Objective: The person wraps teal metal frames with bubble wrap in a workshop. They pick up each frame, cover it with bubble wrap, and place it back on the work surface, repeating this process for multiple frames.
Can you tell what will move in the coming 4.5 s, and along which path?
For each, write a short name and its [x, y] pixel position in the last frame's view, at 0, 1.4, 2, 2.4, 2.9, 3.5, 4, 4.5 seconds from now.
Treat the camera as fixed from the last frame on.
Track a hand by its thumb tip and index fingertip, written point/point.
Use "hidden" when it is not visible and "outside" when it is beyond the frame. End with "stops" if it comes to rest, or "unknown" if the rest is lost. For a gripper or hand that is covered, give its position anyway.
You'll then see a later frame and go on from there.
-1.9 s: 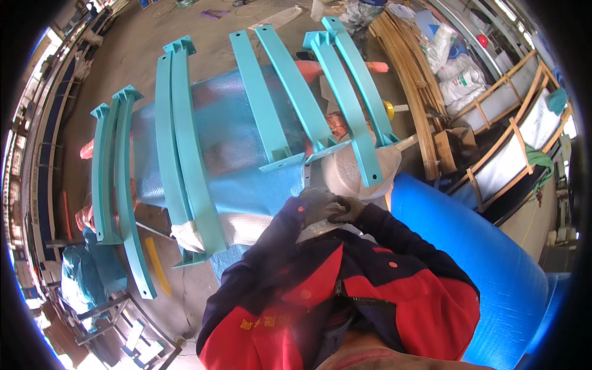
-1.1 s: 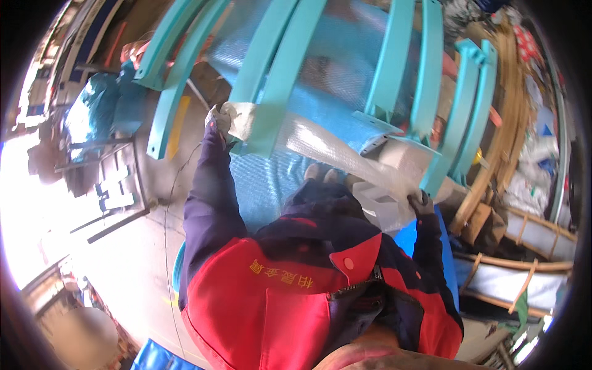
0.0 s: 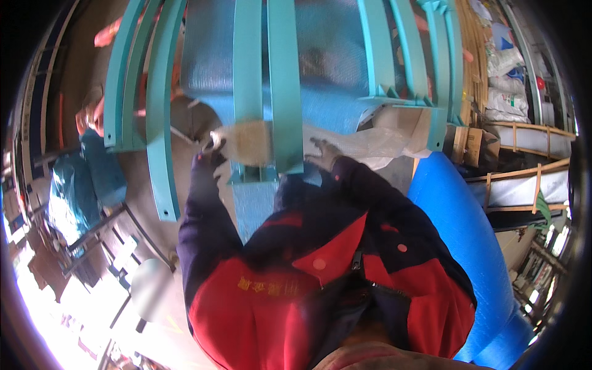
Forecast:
curved teal metal beam with base plate: [285, 74] [285, 74] [285, 74] [285, 74] [285, 74] [285, 49] [286, 82] [278, 71]
white bubble wrap strip: [310, 141] [308, 142] [299, 134] [300, 131] [300, 132] [307, 132] [312, 134] [306, 130]
left hand: [218, 141]/[217, 135] [237, 145]/[211, 132] [251, 144]/[226, 132] [252, 145]/[229, 130] [251, 144]/[230, 135] [249, 143]/[230, 132] [254, 145]/[238, 134] [253, 145]/[232, 134]
right hand: [306, 159]/[314, 139] [320, 160]/[325, 154] [292, 158]/[300, 144] [293, 156]/[303, 141] [291, 159]/[301, 144] [294, 162]/[301, 149] [292, 153]/[301, 138] [284, 156]/[293, 139]

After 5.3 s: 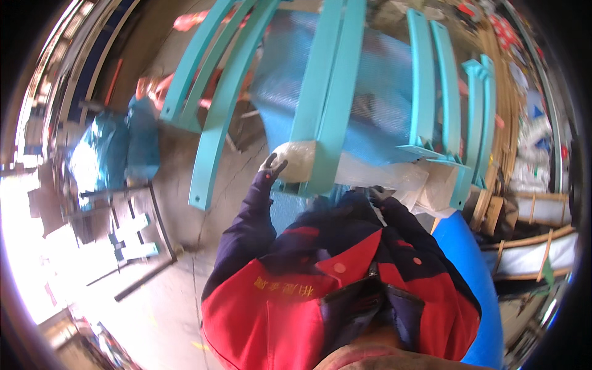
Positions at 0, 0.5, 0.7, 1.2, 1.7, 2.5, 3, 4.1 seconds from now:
curved teal metal beam with base plate: [227, 92] [229, 85] [236, 88] [242, 92] [243, 103] [254, 88] [318, 77] [400, 64]
left hand: [284, 164]/[278, 158] [198, 201]/[197, 213] [206, 197]/[201, 208] [226, 198]/[214, 201] [244, 210]/[232, 200] [213, 194]/[226, 188] [301, 201]/[309, 196] [357, 72]/[367, 76]
right hand: [368, 187]/[367, 187] [381, 190]/[383, 193] [369, 182]/[373, 185] [352, 182]/[357, 180] [359, 194]/[360, 197] [336, 167]/[341, 157] [302, 118]/[301, 119] [406, 148]/[401, 140]

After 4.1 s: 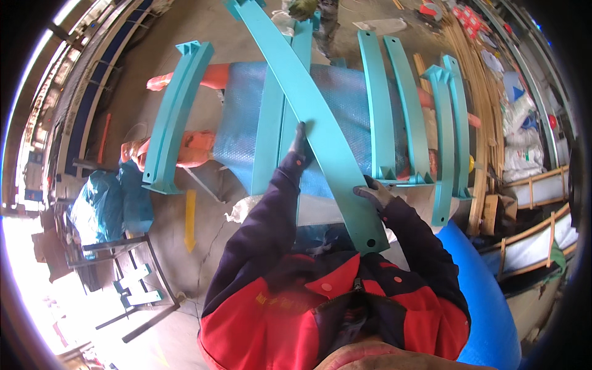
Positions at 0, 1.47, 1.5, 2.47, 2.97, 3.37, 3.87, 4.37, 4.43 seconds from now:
curved teal metal beam with base plate: [314, 116] [370, 136] [369, 141] [292, 170] [287, 182] [340, 188] [336, 175] [329, 162] [328, 163]
left hand: [297, 121]/[312, 121] [301, 114]/[318, 104] [302, 117]/[321, 103] [228, 221]/[241, 188] [265, 220]/[240, 209] [263, 319]/[255, 291] [327, 256]/[331, 245] [334, 224]/[335, 223] [332, 225]/[333, 224]
right hand: [356, 189]/[353, 179] [451, 235]/[460, 207] [449, 234]/[458, 206] [408, 130]/[377, 117] [329, 146]/[294, 150] [339, 134]/[316, 140] [344, 121]/[338, 126] [336, 169]/[336, 169] [334, 172]/[332, 173]

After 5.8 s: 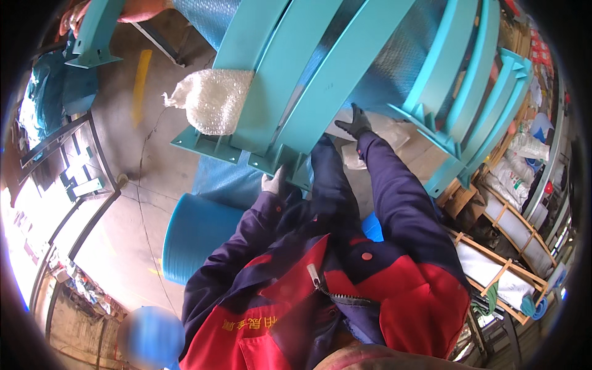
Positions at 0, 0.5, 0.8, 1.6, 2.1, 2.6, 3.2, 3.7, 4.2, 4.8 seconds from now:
curved teal metal beam with base plate: [342, 69] [355, 108] [385, 125] [385, 125] [385, 125] [385, 125] [385, 125] [385, 125] [367, 88] [339, 68]
white bubble wrap strip: [215, 100] [269, 157] [250, 170] [270, 183] [281, 185] [274, 173] [284, 157] [246, 154] [217, 129] [221, 119]
left hand: [286, 166]/[282, 160] [297, 178]/[293, 170] [254, 195]/[225, 182] [263, 165]/[262, 152] [271, 161]/[271, 154] [272, 147]/[272, 135] [156, 66]/[177, 61] [230, 180]/[230, 153] [191, 152]/[191, 133] [178, 133]/[199, 126]
right hand: [334, 122]/[350, 104] [276, 190]/[284, 181] [240, 182]/[243, 175] [314, 156]/[312, 151] [336, 167]/[333, 160] [276, 185]/[288, 166] [302, 163]/[313, 159] [239, 188]/[247, 155] [349, 166]/[339, 164] [303, 151]/[297, 149]

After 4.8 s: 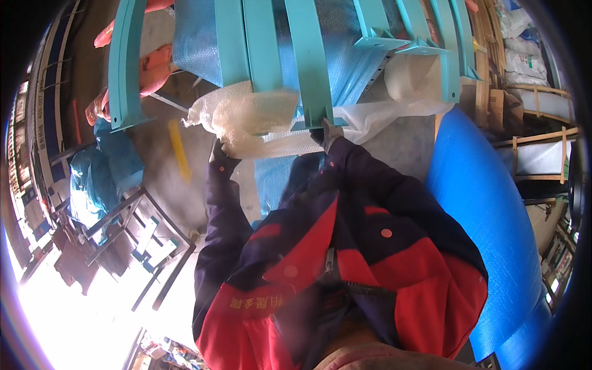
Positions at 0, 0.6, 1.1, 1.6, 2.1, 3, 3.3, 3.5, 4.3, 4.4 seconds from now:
curved teal metal beam with base plate: [308, 46] [292, 23] [292, 25] [291, 23] outside stops
curved teal metal beam with base plate: [371, 18] [371, 18] [371, 18] [371, 18] [371, 18] outside outside outside outside outside
white bubble wrap strip: [250, 125] [249, 117] [248, 117] [260, 130] [341, 104] [331, 99] [333, 98] [339, 97] stops
left hand: [220, 139]/[234, 131] [228, 136]/[240, 130] [231, 137]/[241, 130] [240, 143]/[256, 133] [316, 155]/[313, 137] [321, 136]/[306, 106] [322, 132]/[302, 104] [319, 123]/[295, 101] [317, 118]/[296, 96] [319, 111]/[299, 88]
right hand: [322, 117]/[318, 120] [306, 119]/[300, 123] [305, 119]/[300, 122] [298, 129]/[297, 127] [413, 103]/[419, 97] [381, 39]/[374, 47] [377, 34]/[375, 39] [380, 38]/[375, 43] [370, 43]/[365, 45] [374, 44]/[368, 45]

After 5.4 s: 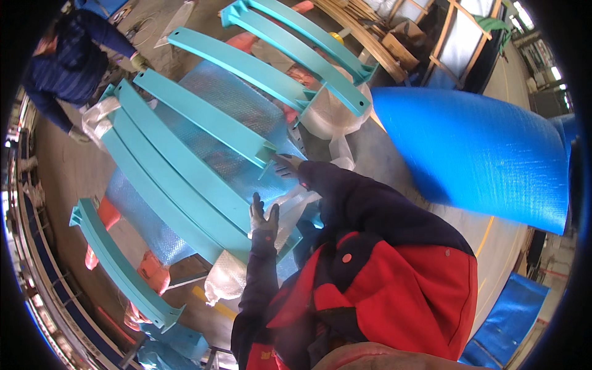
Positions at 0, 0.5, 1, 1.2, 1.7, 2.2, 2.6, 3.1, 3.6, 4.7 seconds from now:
curved teal metal beam with base plate: [205, 114] [190, 127] [190, 127] [190, 127] [190, 127] [190, 127] [190, 127] [190, 127] [190, 127] [197, 130]
curved teal metal beam with base plate: [314, 32] [314, 32] [313, 30] [312, 33] [307, 29] [281, 18] [288, 19] [280, 12] stops
left hand: [274, 207]/[254, 195] [286, 203]/[265, 193] [311, 129]/[291, 117] [305, 134]/[285, 126] [320, 143]/[300, 139] [311, 142]/[294, 141] [312, 144]/[296, 145] [311, 155]/[293, 155] [315, 152]/[298, 160] [264, 183]/[260, 183]
right hand: [279, 156]/[275, 159] [379, 85]/[375, 93] [369, 80]/[363, 83] [362, 79]/[358, 83] [352, 73]/[352, 73] [316, 40]/[325, 44] [326, 26]/[330, 37] [351, 75]/[350, 79] [329, 106]/[329, 114] [357, 75]/[359, 80]

